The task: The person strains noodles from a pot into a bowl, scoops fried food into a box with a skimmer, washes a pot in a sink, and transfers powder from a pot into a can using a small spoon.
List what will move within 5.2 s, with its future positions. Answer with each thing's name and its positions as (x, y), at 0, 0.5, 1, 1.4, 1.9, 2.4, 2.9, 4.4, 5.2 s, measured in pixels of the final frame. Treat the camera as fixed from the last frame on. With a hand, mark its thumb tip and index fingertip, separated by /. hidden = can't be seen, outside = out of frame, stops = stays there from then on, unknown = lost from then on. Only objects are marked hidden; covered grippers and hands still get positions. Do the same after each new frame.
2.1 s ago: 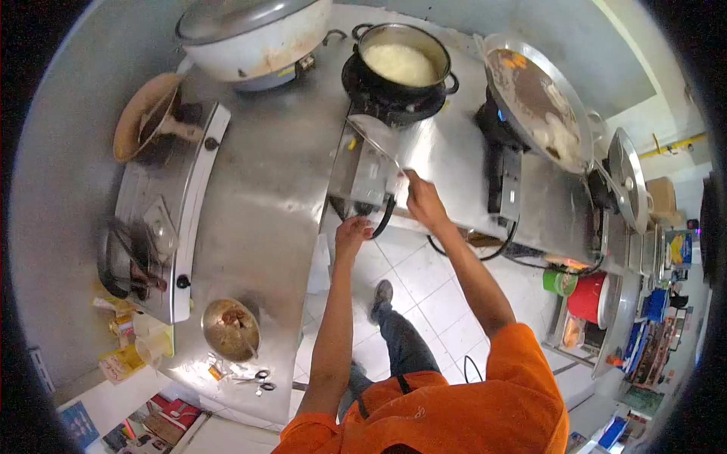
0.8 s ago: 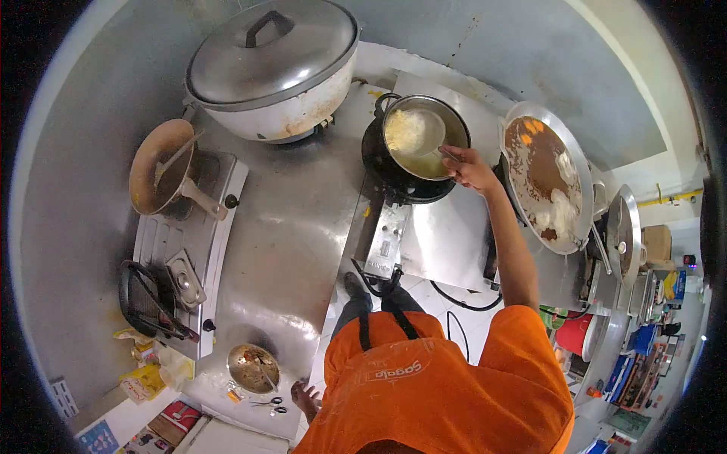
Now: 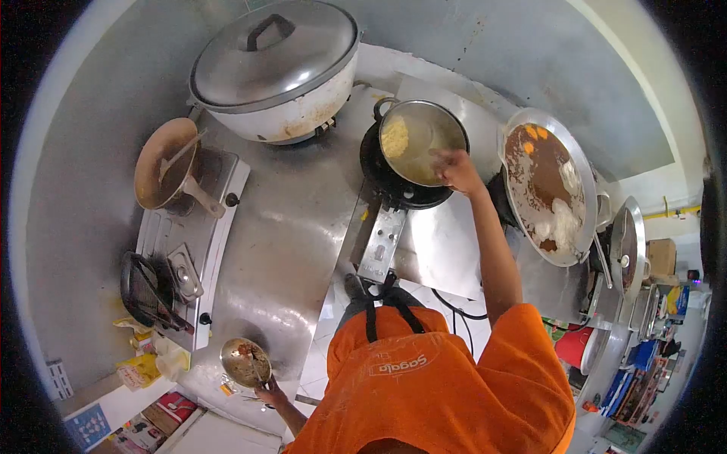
wire mesh strainer: (409, 138) (422, 144) (441, 141) (443, 138) (408, 141) (430, 147) (414, 132) (495, 101) (517, 77)
steel mixing bowl: (245, 362) (252, 334) (279, 240) (299, 216) (283, 252) (288, 241) (294, 238) (322, 149) (337, 138)
metal fork: (257, 369) (265, 343) (282, 260) (299, 239) (287, 272) (290, 262) (295, 258) (310, 175) (323, 165)
yellow noodles: (394, 137) (403, 138) (422, 130) (425, 152) (399, 139) (412, 143) (404, 132) (474, 82) (495, 57)
left hand: (259, 379)/(254, 376) (269, 356)/(260, 349) (262, 273)/(253, 262) (277, 253)/(271, 237) (272, 287)/(263, 273) (273, 277)/(265, 263) (277, 274)/(270, 258) (286, 179)/(286, 165) (298, 163)/(298, 149)
right hand: (435, 166)/(431, 152) (446, 184)/(446, 168) (466, 190)/(465, 172) (468, 160)/(463, 150) (433, 158)/(438, 158) (457, 171)/(463, 173) (439, 155)/(447, 155) (519, 159)/(538, 177) (543, 144)/(558, 163)

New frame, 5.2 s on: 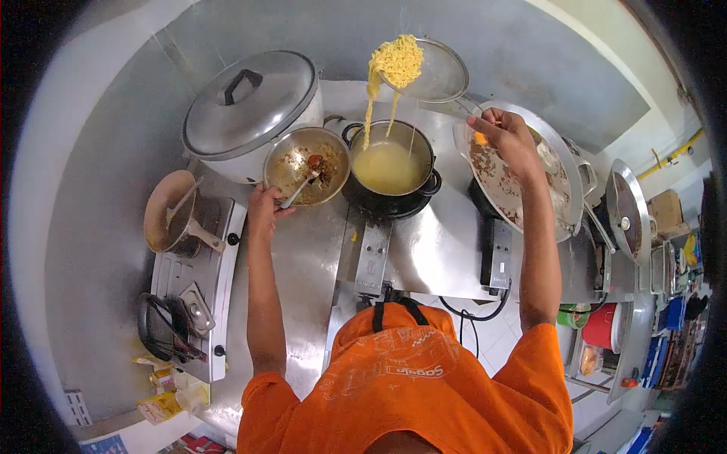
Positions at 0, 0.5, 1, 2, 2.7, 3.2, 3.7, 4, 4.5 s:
wire mesh strainer: (429, 72) (429, 70) (429, 32) (403, 106) (387, 151) (395, 92) (375, 162) (383, 148) (390, 167)
steel mixing bowl: (307, 166) (317, 157) (350, 139) (339, 149) (315, 132) (333, 144) (280, 211) (273, 252) (279, 255)
metal fork: (299, 191) (307, 180) (334, 157) (320, 174) (307, 160) (325, 172) (283, 243) (276, 281) (281, 285)
yellow noodles: (396, 61) (396, 61) (386, 23) (344, 158) (322, 140) (341, 149) (291, 210) (283, 248) (288, 252)
left hand: (277, 191)/(277, 181) (285, 179)/(287, 174) (317, 148)/(319, 145) (309, 169)/(311, 160) (293, 156)/(291, 154) (310, 167)/(308, 163) (265, 244)/(262, 237) (260, 283)/(255, 276) (265, 288)/(259, 280)
right hand: (471, 120)/(492, 133) (473, 118)/(494, 130) (481, 91)/(508, 107) (442, 155)/(459, 161) (432, 183)/(429, 182) (434, 134)/(434, 120) (408, 173)/(408, 165) (418, 167)/(416, 154) (415, 173)/(412, 163)

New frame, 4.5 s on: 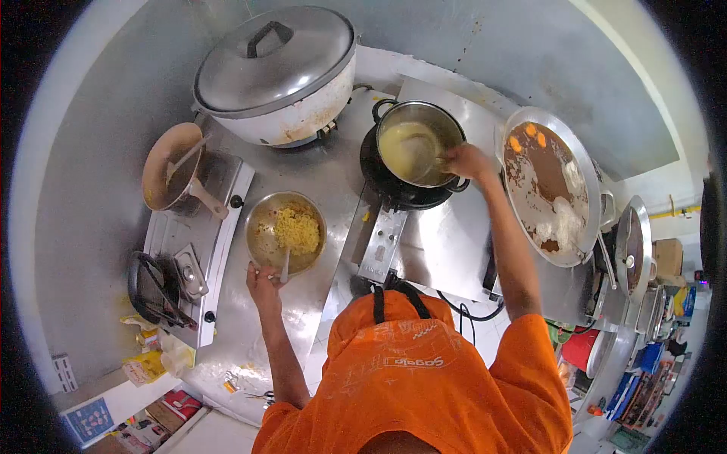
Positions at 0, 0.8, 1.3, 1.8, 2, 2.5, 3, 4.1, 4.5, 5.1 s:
wire mesh strainer: (420, 155) (433, 145) (409, 135) (429, 128) (429, 128) (380, 113) (436, 137) (608, 227) (607, 198) (569, 145)
steel mixing bowl: (286, 233) (292, 231) (289, 233) (301, 207) (306, 196) (331, 158) (329, 176) (458, 309) (472, 319) (456, 311)
metal fork: (285, 264) (290, 262) (287, 263) (295, 240) (299, 231) (320, 189) (321, 209) (454, 336) (470, 345) (452, 336)
yellow noodles: (296, 230) (303, 230) (299, 232) (312, 207) (318, 196) (341, 163) (340, 180) (466, 307) (478, 316) (463, 308)
left hand: (268, 267)/(261, 256) (273, 263)/(267, 252) (270, 265)/(265, 256) (277, 241)/(272, 228) (279, 228)/(275, 216) (303, 187)/(301, 175) (305, 207)/(301, 196) (448, 342)/(439, 327) (462, 348)/(456, 342) (441, 338)/(437, 330)
right hand: (447, 168)/(445, 156) (468, 164)/(459, 150) (439, 165)/(442, 151) (450, 184)/(457, 169) (446, 183)/(452, 169) (441, 189)/(436, 165) (449, 188)/(459, 171) (604, 245)/(600, 246) (612, 253)/(612, 254) (601, 214)/(602, 211)

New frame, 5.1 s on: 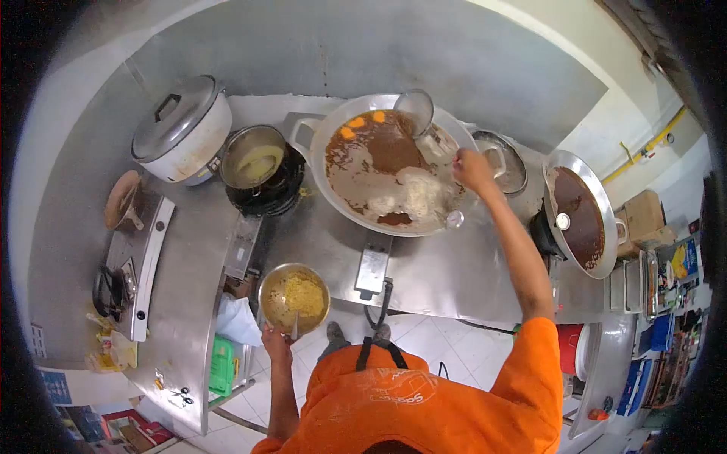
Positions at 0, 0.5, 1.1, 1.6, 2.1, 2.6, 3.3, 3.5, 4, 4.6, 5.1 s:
wire mesh strainer: (413, 113) (324, 146) (413, 137) (516, 179) (506, 206) (506, 206) (506, 206) (506, 206) (506, 206) hidden hidden
steel mixing bowl: (294, 299) (266, 314) (273, 308) (288, 319) (320, 371) (298, 411) (293, 427) (297, 424) (320, 442) outside outside
metal fork: (295, 326) (265, 337) (271, 332) (292, 345) (331, 394) (311, 431) (301, 445) (306, 443) outside outside outside
yellow noodles: (303, 296) (273, 311) (284, 305) (298, 315) (329, 364) (306, 402) (299, 419) (305, 417) (330, 438) outside outside
orange fried food pieces: (359, 123) (342, 143) (430, 129) (516, 172) (505, 205) (505, 205) (505, 205) (505, 205) (505, 205) hidden hidden
left hand: (278, 324)/(275, 317) (254, 340)/(249, 326) (258, 330)/(254, 318) (281, 349)/(273, 336) (322, 400)/(312, 391) (304, 436)/(292, 426) (289, 447)/(283, 440) (293, 445)/(288, 437) outside/(297, 448) outside outside
right hand: (460, 164)/(462, 161) (398, 202)/(400, 203) (496, 210)/(491, 209) (521, 200)/(520, 208) (487, 273)/(481, 273) (366, 295)/(361, 296) (358, 295)/(365, 298) (355, 296)/(360, 295) (401, 440)/(403, 439) outside outside

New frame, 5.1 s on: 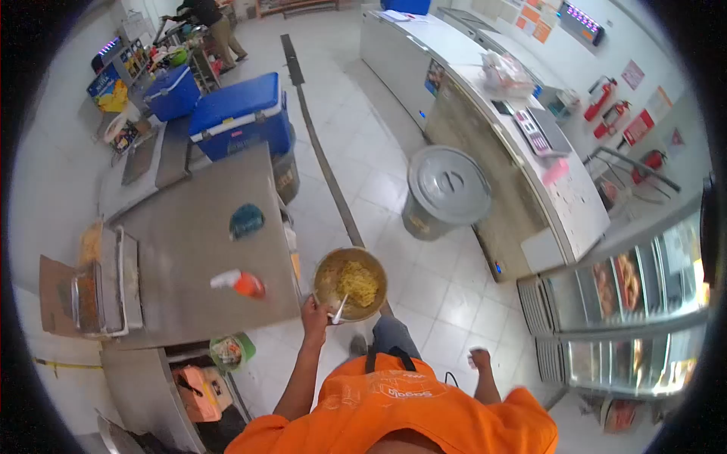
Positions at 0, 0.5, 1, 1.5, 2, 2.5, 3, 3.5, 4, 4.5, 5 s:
steel mixing bowl: (350, 284) (347, 130) (317, 55) (301, 26) (269, 23) (247, 19) (231, 19) (220, 16) (216, 13) (210, 17) (208, 19)
metal fork: (341, 309) (340, 151) (314, 67) (301, 33) (276, 25) (254, 17) (236, 18) (226, 16) (222, 12) (217, 12) (214, 14)
yellow noodles: (357, 283) (349, 131) (319, 56) (302, 26) (270, 23) (248, 20) (232, 19) (220, 17) (217, 13) (212, 17) (209, 19)
left hand: (327, 306)/(326, 295) (331, 148)/(329, 146) (307, 65)/(307, 66) (296, 33)/(295, 34) (266, 29)/(264, 31) (244, 23)/(243, 26) (229, 22)/(228, 24) (218, 20)/(217, 21) (215, 15)/(215, 16) (210, 20)/(209, 21) (210, 20)/(208, 23)
right hand: (467, 353)/(466, 355) (435, 210)/(438, 215) (351, 55)/(351, 58) (308, 25)/(311, 27) (278, 24)/(278, 24) (256, 16)/(257, 16) (238, 17)/(238, 18) (227, 15)/(227, 16) (222, 12)/(222, 13) (222, 8)/(219, 10) (218, 11)/(216, 12)

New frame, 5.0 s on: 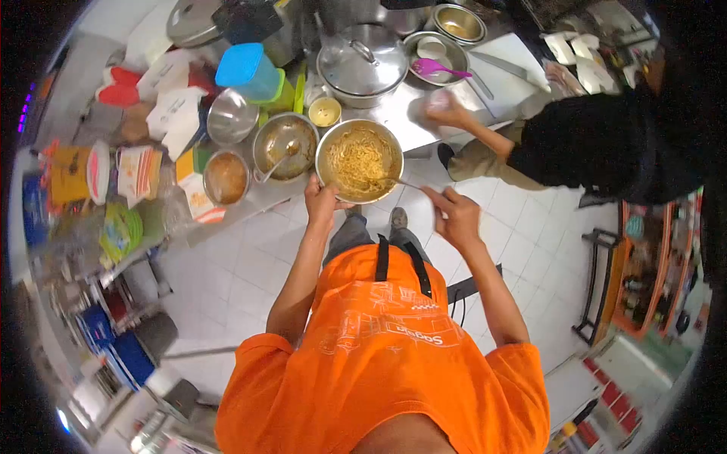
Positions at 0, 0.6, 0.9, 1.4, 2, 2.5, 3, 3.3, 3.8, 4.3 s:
steel mixing bowl: (359, 161) (385, 151) (406, 125) (420, 114) (420, 114) (420, 114) hidden hidden hidden hidden
metal fork: (403, 184) (414, 164) (432, 130) (447, 115) hidden hidden hidden hidden hidden hidden
yellow noodles: (360, 163) (388, 152) (410, 125) (416, 115) (416, 115) (416, 115) hidden hidden hidden hidden
orange paper food box: hidden hidden hidden hidden hidden (122, 170) (167, 336) (164, 373) (177, 402) (181, 426)
left hand: (338, 184)/(332, 168) (371, 174)/(367, 167) (401, 144)/(389, 142) (339, 202)/(334, 194) (220, 246)/(210, 239) (223, 220)/(210, 210) (172, 348)/(173, 330) (175, 382)/(177, 365) (181, 409)/(183, 401) (180, 427)/(183, 425)
right hand: (437, 208)/(426, 191) (429, 163)/(420, 160) (436, 130)/(437, 128) (450, 119)/(454, 103) (197, 223)/(182, 214) (124, 179)/(122, 171) (145, 324)/(148, 323) (144, 368)/(147, 369) (143, 389)/(146, 388) (155, 412)/(156, 413)

